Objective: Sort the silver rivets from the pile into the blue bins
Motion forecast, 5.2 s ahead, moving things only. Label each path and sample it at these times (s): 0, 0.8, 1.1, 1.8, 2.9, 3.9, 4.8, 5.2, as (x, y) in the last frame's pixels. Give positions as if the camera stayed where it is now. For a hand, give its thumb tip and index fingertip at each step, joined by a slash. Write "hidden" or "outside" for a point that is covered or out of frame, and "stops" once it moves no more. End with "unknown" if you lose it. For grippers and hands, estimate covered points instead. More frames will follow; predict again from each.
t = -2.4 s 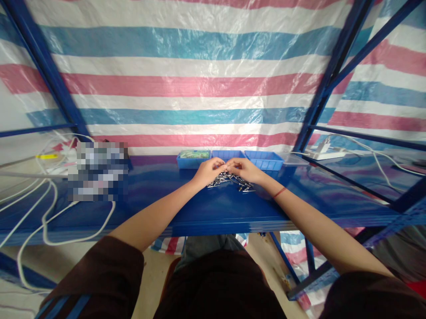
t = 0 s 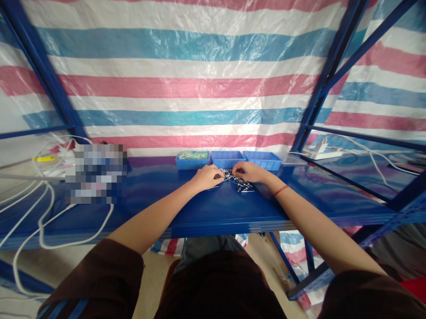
silver rivet: hidden hidden hidden hidden (225, 167) (224, 164) (237, 157) hidden
left hand: (223, 179)/(224, 178) (227, 171)/(222, 179) (228, 170)/(224, 178) (224, 167)/(222, 164) (222, 167)/(224, 169) (223, 166)/(222, 166) (224, 179)/(224, 180) (223, 168)/(224, 171)
right hand: (236, 175)/(233, 177) (226, 168)/(225, 164) (226, 166)/(227, 166) (226, 166)/(227, 169) (230, 170)/(225, 168) (227, 165)/(227, 166) (235, 158)/(238, 164) (228, 170)/(225, 169)

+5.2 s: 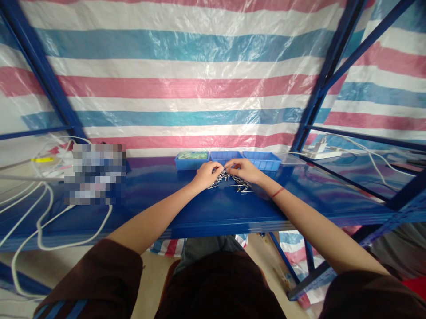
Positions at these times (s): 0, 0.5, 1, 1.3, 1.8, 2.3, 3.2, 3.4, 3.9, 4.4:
silver rivet: (224, 168) (226, 166) (223, 165) (235, 157) hidden hidden hidden hidden hidden hidden
left hand: (222, 168)/(224, 171) (226, 169)/(227, 169) (222, 167)/(221, 166) (224, 169)/(223, 162) (241, 196)/(248, 193) (228, 182)/(225, 175) (226, 179)/(231, 170) (222, 175)/(229, 172) (223, 170)/(229, 166) (223, 169)/(226, 161)
right hand: (228, 170)/(225, 169) (226, 167)/(227, 167) (227, 166)/(227, 167) (235, 158)/(235, 161) (245, 152)/(240, 157) (236, 170)/(234, 172) (232, 176)/(227, 174) (232, 175)/(226, 175) (225, 175)/(223, 175) (224, 170)/(223, 173)

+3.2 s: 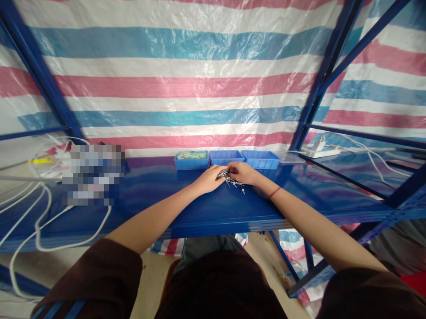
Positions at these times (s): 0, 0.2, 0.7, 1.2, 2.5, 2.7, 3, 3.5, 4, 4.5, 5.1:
silver rivet: hidden hidden (225, 168) (224, 165) (227, 158) (247, 146) (252, 148) hidden hidden hidden hidden
left hand: (225, 178)/(230, 169) (221, 174)/(228, 171) (222, 170)/(228, 165) (222, 168)/(225, 161) (220, 165)/(221, 160) (223, 173)/(226, 171) (224, 179)/(228, 177) (225, 175)/(226, 177) (222, 167)/(223, 168) (225, 167)/(225, 167) (222, 165)/(223, 164)
right hand: (231, 175)/(226, 173) (231, 175)/(225, 174) (223, 174)/(222, 174) (223, 170)/(222, 172) (229, 157)/(230, 162) (248, 147)/(248, 151) (252, 149)/(253, 148) (239, 160)/(235, 160) (227, 170)/(224, 171) (226, 171)/(224, 172) (227, 166)/(228, 166)

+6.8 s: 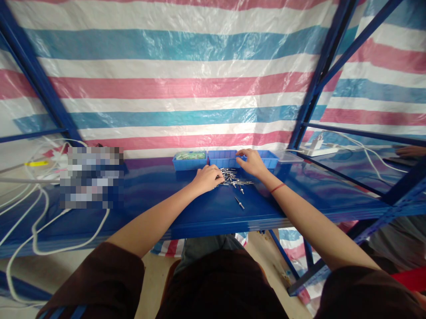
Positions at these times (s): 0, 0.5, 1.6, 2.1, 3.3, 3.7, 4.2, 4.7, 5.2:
silver rivet: hidden hidden hidden hidden (224, 165) (223, 162) (238, 148) hidden hidden
left hand: (223, 179)/(222, 181) (218, 166)/(219, 171) (221, 165)/(221, 164) (224, 181)/(225, 179) (222, 165)/(221, 165) (220, 164)/(221, 163) (222, 170)/(223, 166) (228, 183)/(224, 183) (222, 168)/(220, 170)
right hand: (238, 158)/(235, 156) (228, 167)/(225, 166) (225, 165)/(223, 167) (251, 146)/(246, 154) (225, 168)/(226, 171) (225, 166)/(227, 165) (238, 150)/(238, 153) (245, 151)/(247, 148) (225, 174)/(225, 176)

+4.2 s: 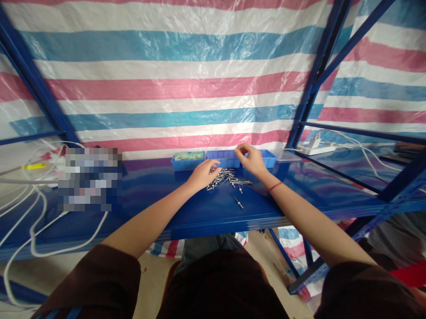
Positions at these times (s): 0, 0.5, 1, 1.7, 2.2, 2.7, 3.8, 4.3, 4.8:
silver rivet: hidden hidden (221, 170) (221, 165) (221, 159) (249, 143) hidden hidden hidden
left hand: (221, 170)/(221, 166) (226, 183)/(223, 183) (220, 168)/(219, 170) (220, 166)/(220, 167) (217, 161)/(217, 161) (219, 170)/(220, 171) (219, 181)/(216, 178) (219, 171)/(220, 170) (220, 169)/(219, 170)
right hand: (236, 150)/(237, 153) (244, 151)/(245, 147) (224, 174)/(223, 176) (222, 168)/(221, 170) (225, 160)/(224, 162) (250, 145)/(250, 152) (219, 175)/(217, 176) (221, 164)/(220, 164) (219, 166)/(218, 166)

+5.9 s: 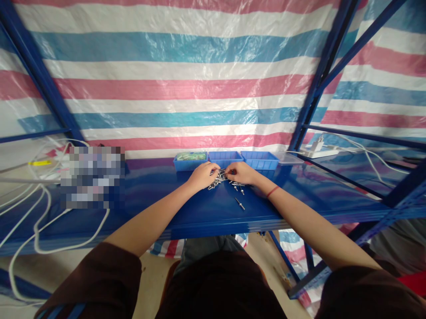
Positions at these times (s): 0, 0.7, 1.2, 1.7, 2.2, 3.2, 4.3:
silver rivet: hidden (222, 170) (220, 167) (218, 166) (224, 154) hidden hidden
right hand: (228, 174)/(226, 176) (223, 168)/(222, 171) (221, 166)/(219, 163) (220, 168)/(218, 167) (229, 159)/(229, 163) (227, 169)/(224, 171) (222, 167)/(222, 167)

